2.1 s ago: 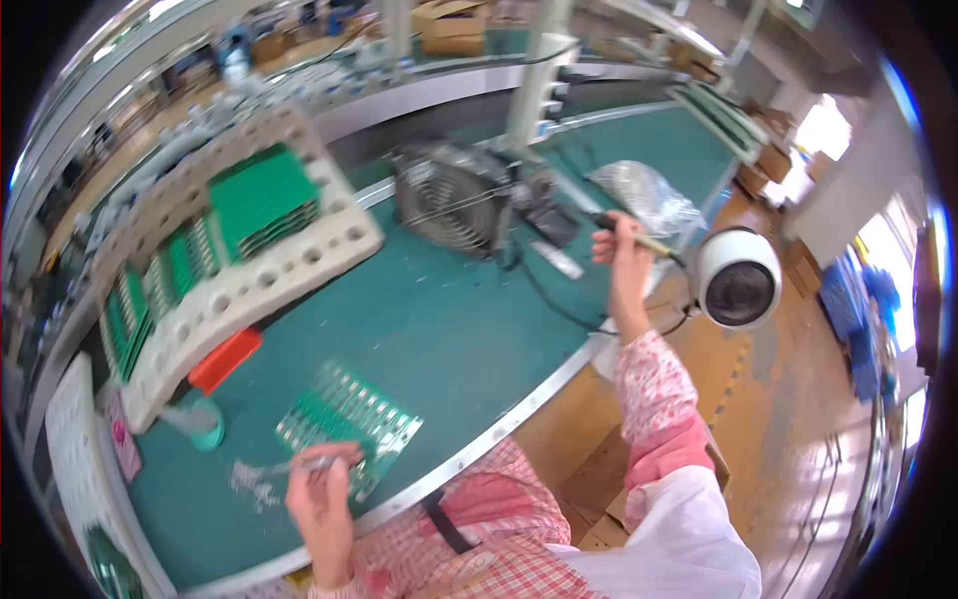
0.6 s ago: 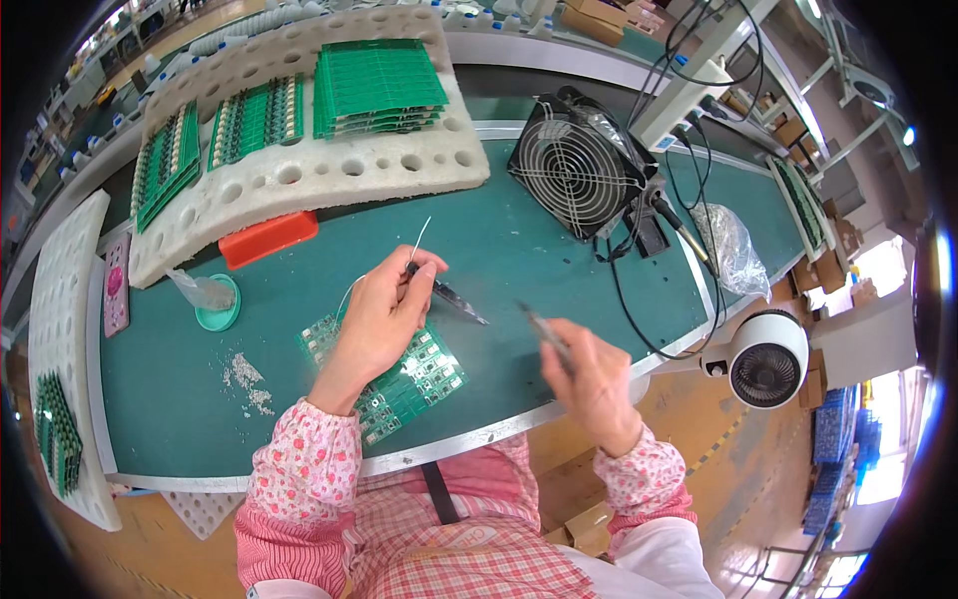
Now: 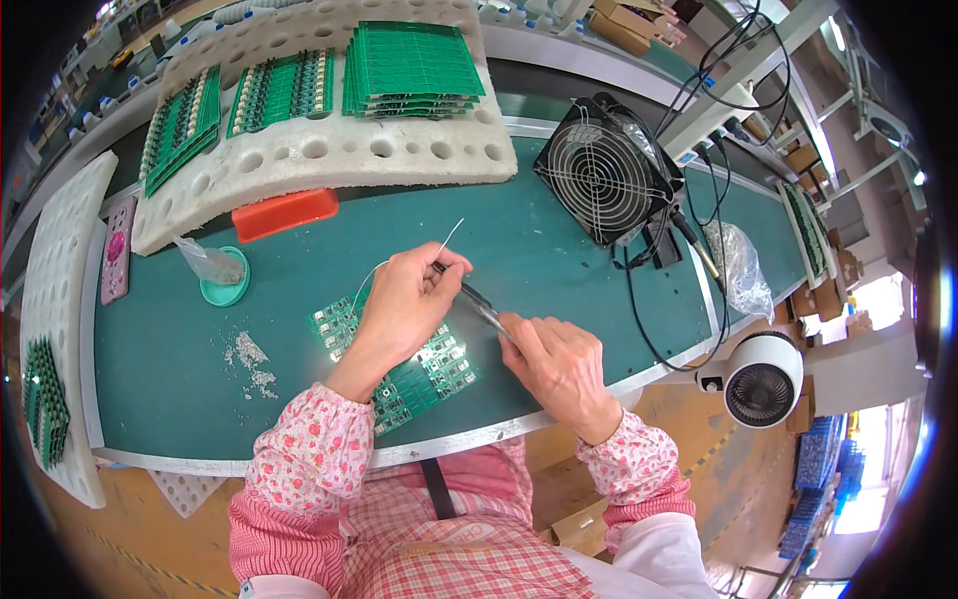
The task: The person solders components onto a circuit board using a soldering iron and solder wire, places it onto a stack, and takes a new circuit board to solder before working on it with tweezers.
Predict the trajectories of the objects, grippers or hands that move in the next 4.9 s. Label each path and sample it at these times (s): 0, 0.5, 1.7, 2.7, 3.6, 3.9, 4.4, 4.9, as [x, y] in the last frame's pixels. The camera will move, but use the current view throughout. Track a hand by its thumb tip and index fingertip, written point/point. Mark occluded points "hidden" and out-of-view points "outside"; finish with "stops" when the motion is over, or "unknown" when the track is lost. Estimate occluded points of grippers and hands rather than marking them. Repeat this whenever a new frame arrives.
metal tweezers: [470, 294] [469, 294] [485, 298] [485, 299] [484, 294] [493, 296] [492, 299] [495, 322]
solder wire: [445, 244] [442, 251] [458, 268] [460, 256] [464, 255] [479, 259] [473, 248] [489, 269]
silver utility knife: [509, 332] [508, 336] [539, 327] [603, 330] [612, 337] stops
left hand: [456, 271]/[461, 273] [453, 278]/[457, 278] [466, 280]/[476, 288] [469, 286]/[474, 290] [483, 280]/[478, 285] [493, 292]/[481, 291] [492, 298]/[482, 289] [501, 319]/[488, 314]
right hand: [513, 337]/[508, 322] [512, 348]/[510, 328] [530, 326]/[535, 321] [590, 331]/[597, 310] [508, 325]/[517, 323] [510, 322]/[518, 316] [514, 328]/[515, 314] [521, 344]/[520, 334]

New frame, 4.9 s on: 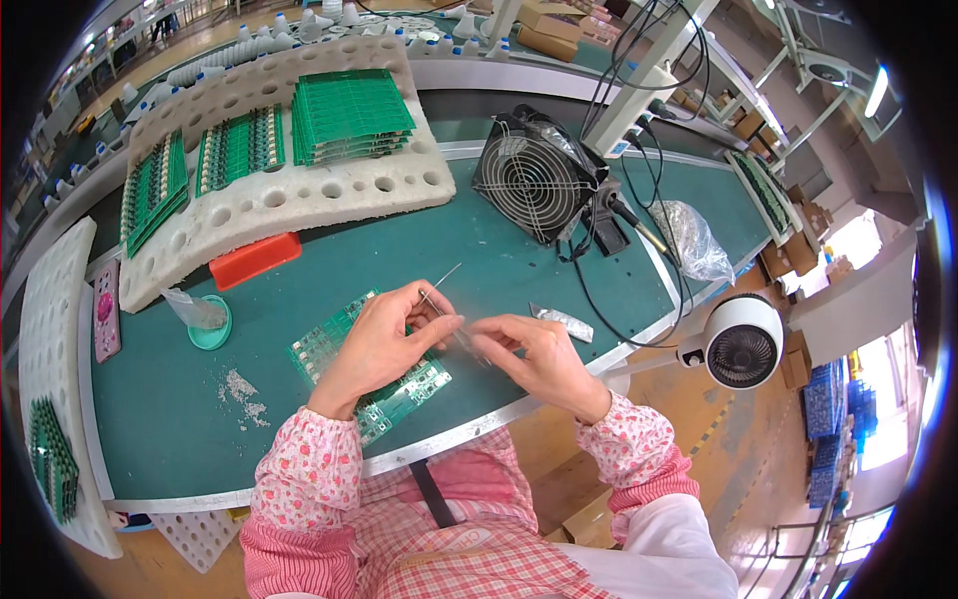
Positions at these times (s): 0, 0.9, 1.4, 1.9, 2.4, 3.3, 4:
metal tweezers: [454, 328] [459, 329] [466, 340] [464, 339] [468, 344] [436, 335] [440, 312]
solder wire: [440, 282] [445, 288] [456, 295] [463, 296] [464, 291] [442, 264] [448, 275]
left hand: [458, 324]/[446, 322] [465, 341]/[459, 322] [467, 346]/[466, 322] [471, 354]/[480, 317] [473, 354]/[486, 317] [433, 286]/[485, 292] [450, 291]/[460, 314]
right hand: [480, 344]/[479, 335] [484, 348]/[484, 337] [485, 361]/[484, 350] [481, 363]/[485, 355] [484, 357]/[489, 362] [441, 351]/[439, 346] [469, 332]/[475, 331]

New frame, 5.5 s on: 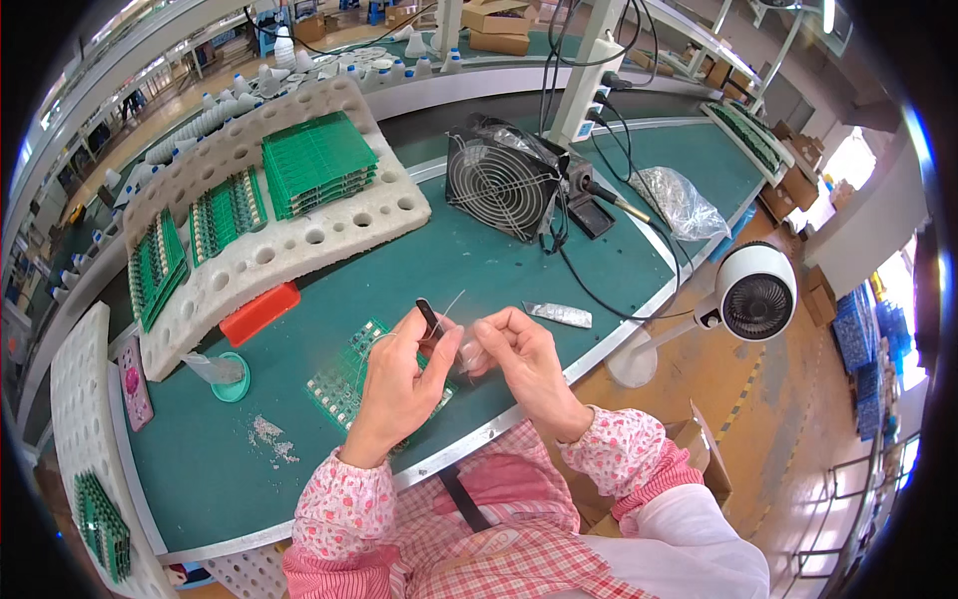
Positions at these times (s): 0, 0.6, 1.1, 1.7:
metal tweezers: [437, 329] [430, 340] [440, 349] [438, 339]
right hand: [480, 325]/[473, 335] [486, 330]/[470, 333] [464, 365]/[456, 351] [473, 335]/[481, 329]

